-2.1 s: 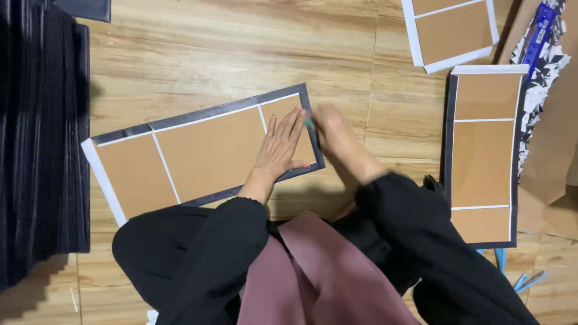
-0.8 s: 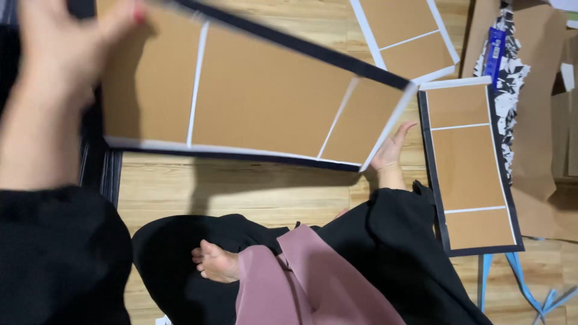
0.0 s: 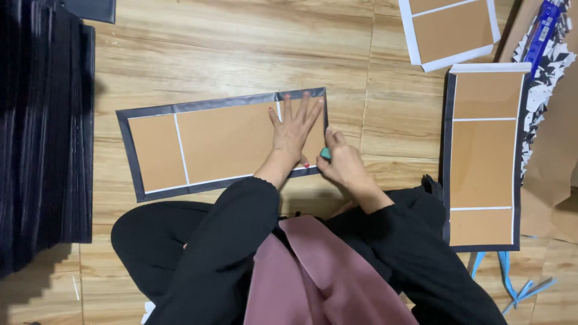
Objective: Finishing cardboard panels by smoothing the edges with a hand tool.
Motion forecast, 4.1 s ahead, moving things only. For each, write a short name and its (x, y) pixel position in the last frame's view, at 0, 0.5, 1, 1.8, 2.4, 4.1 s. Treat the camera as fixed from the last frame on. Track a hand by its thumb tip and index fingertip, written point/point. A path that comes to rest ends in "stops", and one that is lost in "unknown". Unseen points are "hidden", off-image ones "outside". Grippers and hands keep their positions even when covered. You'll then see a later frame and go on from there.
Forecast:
brown cardboard panel with folded edging: (228, 144) (226, 144) (225, 144) (226, 145) (237, 173) hidden
brown cardboard panel with folded edging: (448, 23) (448, 23) (448, 23) (448, 23) (448, 23) outside
small green smoothing tool: (326, 154) (336, 92) (329, 150) (318, 93) (309, 118) (416, 63)
left hand: (303, 168)/(320, 103) (302, 168)/(323, 125) (303, 167)/(322, 125) (302, 169)/(317, 109) (211, 167)/(198, 124) (61, 200)/(12, 187)
right hand: (319, 159)/(327, 131) (334, 96)/(338, 84) (328, 156)/(331, 151) (322, 101)/(323, 93) (306, 132)/(310, 117) (426, 68)/(430, 60)

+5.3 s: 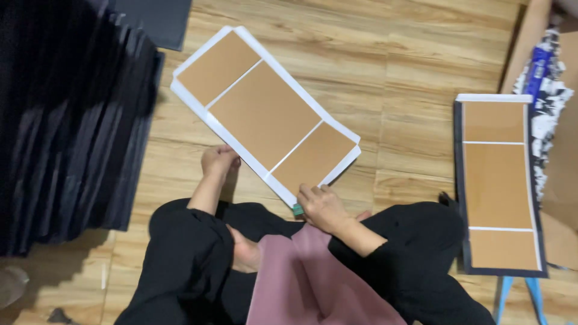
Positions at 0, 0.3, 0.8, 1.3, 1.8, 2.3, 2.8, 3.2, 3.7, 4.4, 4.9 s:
brown cardboard panel with folded edging: (266, 117) (252, 115) (256, 109) (261, 116) (255, 122) (248, 116) (243, 120) (245, 124) (254, 126) stops
small green smoothing tool: (298, 210) (324, 150) (331, 143) (331, 160) (329, 175) (312, 145) (310, 133) (319, 167) (323, 179) (292, 99) (287, 93)
left hand: (237, 153)/(234, 148) (240, 149)/(221, 124) (289, 123)/(311, 101) (293, 132)/(305, 116) (293, 149)/(305, 126) (289, 143)/(298, 124) (285, 141)/(294, 124) (286, 124)/(289, 115) (274, 109)/(278, 91) (270, 101)/(275, 81) (267, 99)/(272, 78)
right hand: (303, 209)/(302, 201) (315, 162)/(326, 142) (321, 158)/(336, 142) (323, 170)/(333, 154) (322, 183)/(321, 156) (315, 150)/(313, 143) (313, 139)/(312, 130) (321, 170)/(322, 166) (325, 179)/(321, 172) (296, 108)/(295, 102) (287, 98)/(288, 92)

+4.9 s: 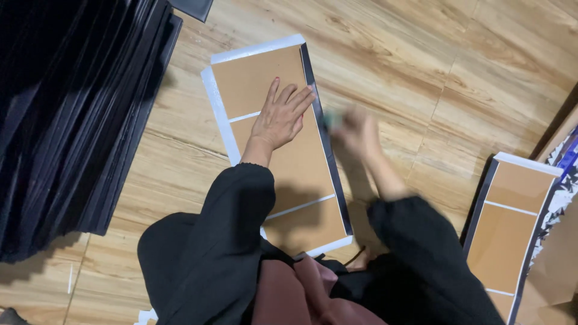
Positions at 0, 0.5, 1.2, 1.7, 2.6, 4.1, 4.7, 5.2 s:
small green smoothing tool: (330, 120) (316, 52) (305, 66) (333, 181) (327, 151) (308, 101) (310, 105) (332, 157)
left hand: (302, 117)/(315, 93) (302, 118)/(312, 102) (304, 119)/(309, 104) (303, 124)/(322, 105) (317, 153)/(326, 128) (315, 155)/(318, 129) (314, 154)/(318, 129) (315, 156)/(315, 119)
right hand: (328, 125)/(331, 119) (311, 70)/(314, 59) (309, 74)/(309, 62) (334, 184)/(333, 177) (334, 156)/(336, 155) (313, 102)/(311, 94) (317, 104)/(314, 100) (341, 162)/(341, 162)

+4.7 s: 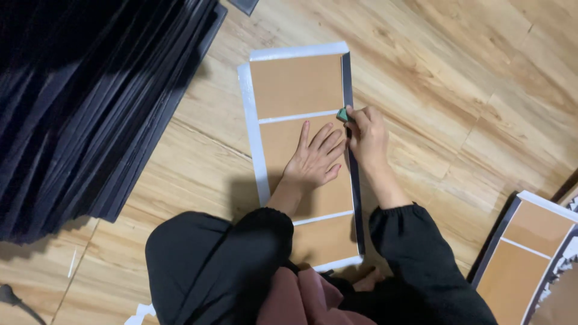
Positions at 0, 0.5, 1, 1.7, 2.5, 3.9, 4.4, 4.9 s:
brown cardboard panel with folded edging: (303, 165) (307, 167) (302, 159) (310, 155) (322, 150) (310, 152) (311, 156) (313, 151)
small green smoothing tool: (343, 116) (355, 172) (413, 239) (455, 277) (382, 222) (362, 163) (370, 206) (370, 202)
left hand: (339, 166)/(347, 141) (340, 169)/(348, 132) (344, 189)/(364, 176) unknown
right hand: (351, 116)/(349, 111) (363, 178)/(364, 178) (407, 247)/(426, 241) (496, 270)/(456, 239) (370, 229)/(381, 211) (363, 167)/(365, 164) (370, 208)/(369, 200) (370, 205)/(369, 196)

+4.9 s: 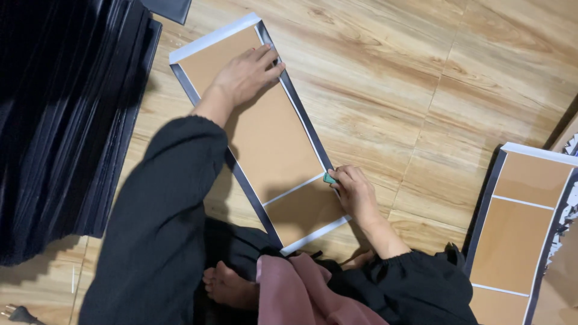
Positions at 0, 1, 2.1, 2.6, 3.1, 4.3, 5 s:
brown cardboard panel with folded edging: (269, 140) (267, 138) (265, 142) (263, 140) (262, 138) (257, 144) (283, 133)
small green smoothing tool: (331, 179) (303, 127) (286, 116) (256, 42) (255, 26) (392, 203) (390, 194)
left hand: (267, 77)/(280, 66) (248, 98)/(279, 78) (245, 95)/(270, 50) (269, 100)/(271, 77) (269, 98)/(272, 72) (324, 165)/(334, 156) (345, 144)/(339, 104)
right hand: (331, 182)/(330, 174) (307, 131)/(306, 127) (289, 113)/(287, 108) (263, 46)/(259, 36) (261, 31)/(257, 22) (394, 210)/(396, 199) (369, 195)/(382, 195)

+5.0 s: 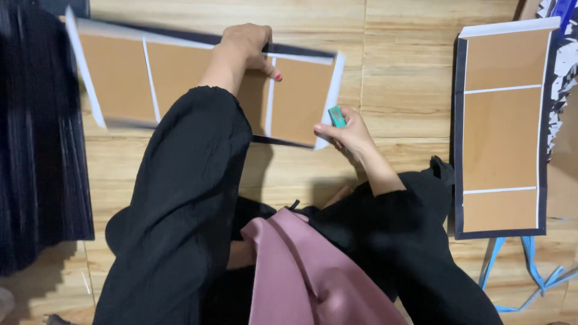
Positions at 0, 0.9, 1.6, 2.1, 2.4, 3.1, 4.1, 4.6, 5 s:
brown cardboard panel with folded edging: (210, 88) (209, 128) (206, 125) (205, 125) (207, 127) (203, 123) (206, 125) (233, 128) hidden
small green smoothing tool: (337, 117) (325, 130) (309, 66) (310, 122) (310, 142) (299, 54) (351, 153) (373, 131) hidden
left hand: (280, 82)/(264, 44) (305, 146)/(296, 74) (303, 146)/(300, 82) (302, 145)/(299, 81) (303, 147)/(300, 79) (301, 143)/(290, 77) (312, 131)/(320, 128) (276, 83)/(271, 92) unknown
right hand: (316, 125)/(331, 121) (317, 138)/(315, 114) (309, 76)/(311, 60) (310, 130)/(312, 119) (312, 148)/(312, 136) (303, 68)/(303, 54) (350, 147)/(377, 128) (362, 124)/(366, 114) (446, 143)/(397, 110)

